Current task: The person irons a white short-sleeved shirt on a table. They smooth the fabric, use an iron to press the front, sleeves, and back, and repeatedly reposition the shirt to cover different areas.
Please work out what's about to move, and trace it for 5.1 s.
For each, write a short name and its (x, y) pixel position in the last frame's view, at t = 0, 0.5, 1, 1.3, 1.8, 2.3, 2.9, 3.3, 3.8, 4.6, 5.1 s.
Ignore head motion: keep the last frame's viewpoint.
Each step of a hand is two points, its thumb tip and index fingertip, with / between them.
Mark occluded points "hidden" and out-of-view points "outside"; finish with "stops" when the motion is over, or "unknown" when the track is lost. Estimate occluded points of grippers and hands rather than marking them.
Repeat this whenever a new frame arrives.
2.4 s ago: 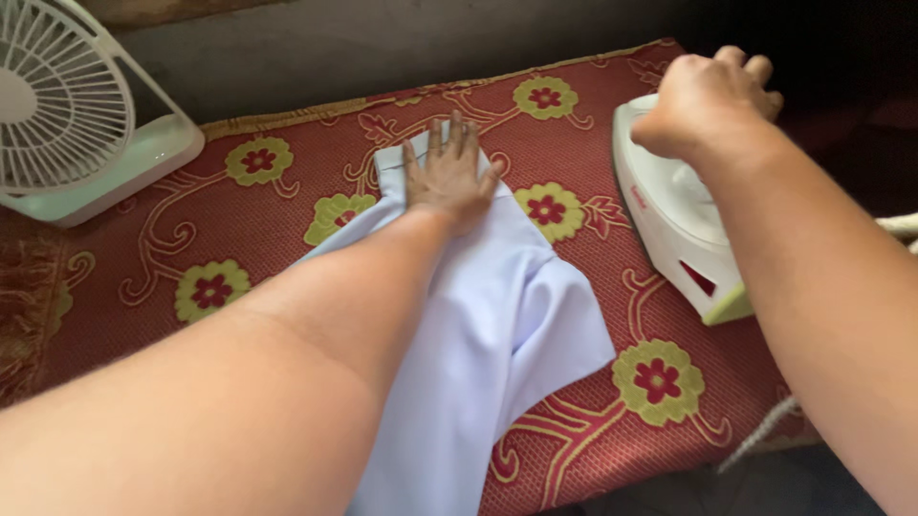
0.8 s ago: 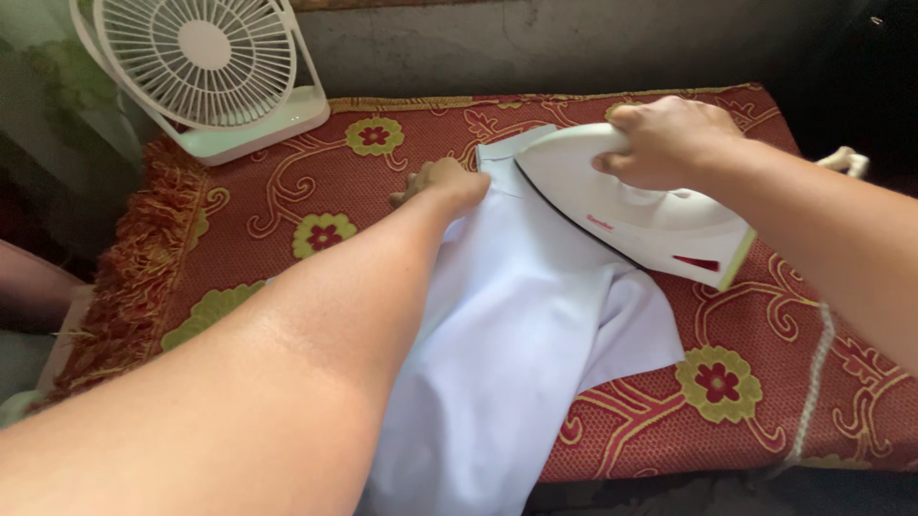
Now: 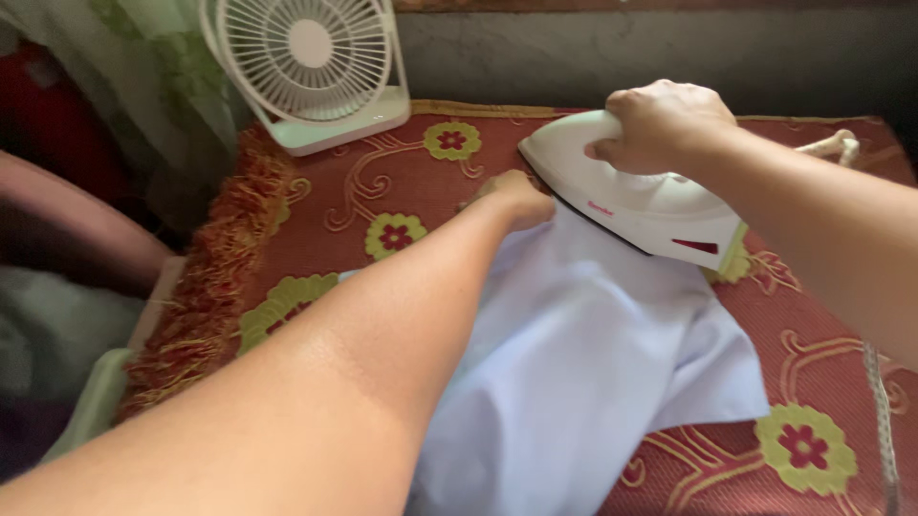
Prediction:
white electric iron with cord: (631, 193) (627, 195) (735, 243) (696, 213) (627, 181) (686, 202) (761, 238) (789, 259) (778, 266) outside outside
left hand: (541, 212)/(529, 192) (511, 175)/(497, 180) (555, 190)/(526, 182) (553, 194)/(526, 184) (543, 188)/(520, 174) (570, 193)/(569, 167) (610, 208)/(603, 167) (602, 164)/(604, 140) (616, 170)/(622, 153) (671, 192)/(683, 160) (701, 229)/(699, 191)
right hand: (591, 157)/(621, 136) (580, 168)/(598, 134) (696, 223)/(708, 180) (654, 176)/(679, 150) (585, 145)/(622, 130) (642, 153)/(681, 141) (716, 184)/(762, 168) (747, 243)/(779, 185) (745, 273)/(747, 217) outside (889, 164)/outside

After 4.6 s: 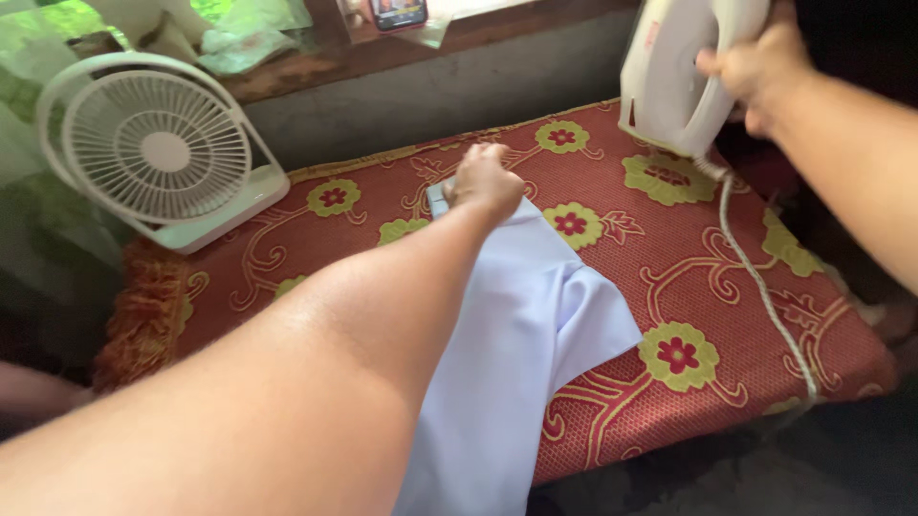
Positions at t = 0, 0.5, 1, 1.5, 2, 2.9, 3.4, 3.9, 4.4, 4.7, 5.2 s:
white electric iron with cord: (686, 69) (677, 74) (697, 48) stops
white short-sleeved shirt: (488, 344) (488, 344) (488, 344) (468, 395) outside outside hidden hidden hidden hidden hidden
left hand: (502, 180)/(505, 149) (533, 205)/(524, 173) (498, 218)/(504, 196) (597, 358)/(537, 294) (372, 392)/(372, 264) unknown
right hand: (699, 57)/(718, 33) (657, 107)/(704, 69) (629, 318)/(596, 269) (596, 241)/(593, 241) unknown

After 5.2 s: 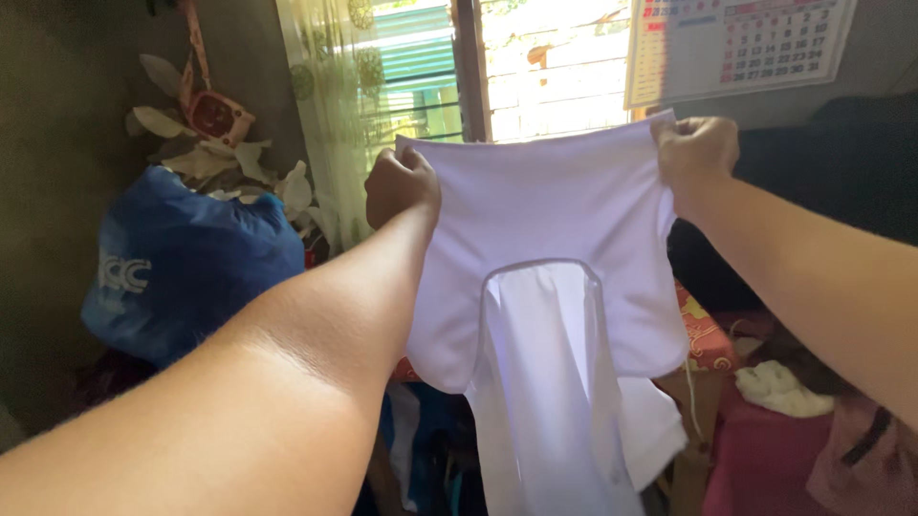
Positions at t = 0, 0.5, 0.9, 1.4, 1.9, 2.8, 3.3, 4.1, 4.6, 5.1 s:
white electric iron with cord: (681, 247) (681, 247) (681, 247) (681, 247) (681, 247) (628, 288) (570, 323) (525, 311) (483, 308) (524, 306)
white short-sleeved shirt: (542, 301) (523, 328) (513, 335) (513, 370) (524, 389) stops
left hand: (410, 147)/(405, 163) (418, 191)/(410, 203) (444, 225)/(434, 230) (458, 272)/(455, 279) (478, 290)/(469, 282) (536, 321)/(546, 315) (462, 324)/(448, 326) (443, 340)/(441, 347) (442, 345)/(443, 352) (475, 326)/(475, 314)
right hand: (654, 122)/(659, 142) (627, 176)/(635, 185) (587, 222)/(597, 228) (560, 273)/(565, 280) (581, 289)/(593, 293) (617, 276)/(630, 274) (547, 317)/(560, 296) (516, 314)/(515, 294) (469, 313)/(482, 298) (509, 309)/(531, 296)

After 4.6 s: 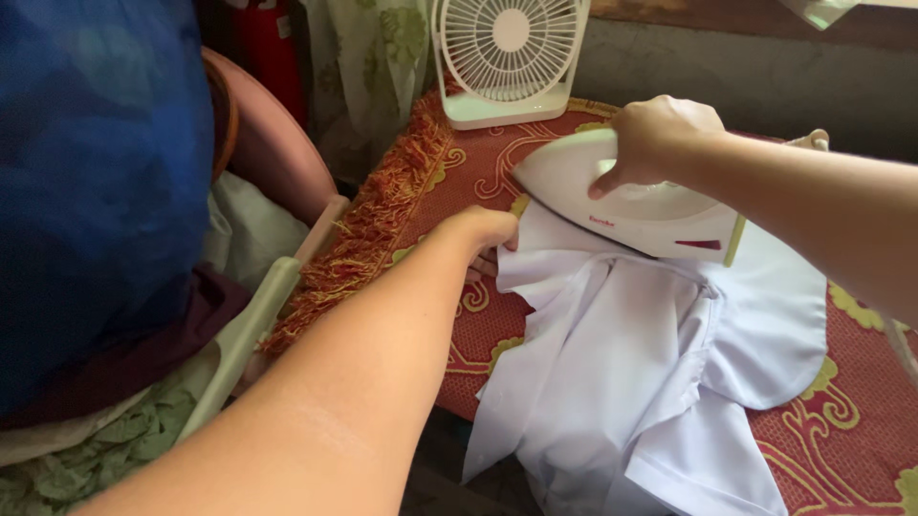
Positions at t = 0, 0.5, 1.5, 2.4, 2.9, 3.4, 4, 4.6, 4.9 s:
white electric iron with cord: (628, 198) (741, 217) outside outside stops
white short-sleeved shirt: (638, 330) (638, 330) (638, 330) (638, 330) (638, 330) (638, 330) (638, 330) (638, 330) (619, 342)
left hand: (515, 245)/(512, 250) (589, 216)/(594, 182) (771, 271)/(768, 218) (797, 259)/(819, 212) outside (895, 347)/(911, 297) (730, 274)/(749, 244) (553, 273)/(531, 254) (550, 300)/(527, 289)
right hand: (595, 204)/(631, 166) (688, 211)/(750, 189) outside outside outside outside outside (703, 373)/(722, 407) (692, 376)/(711, 406)

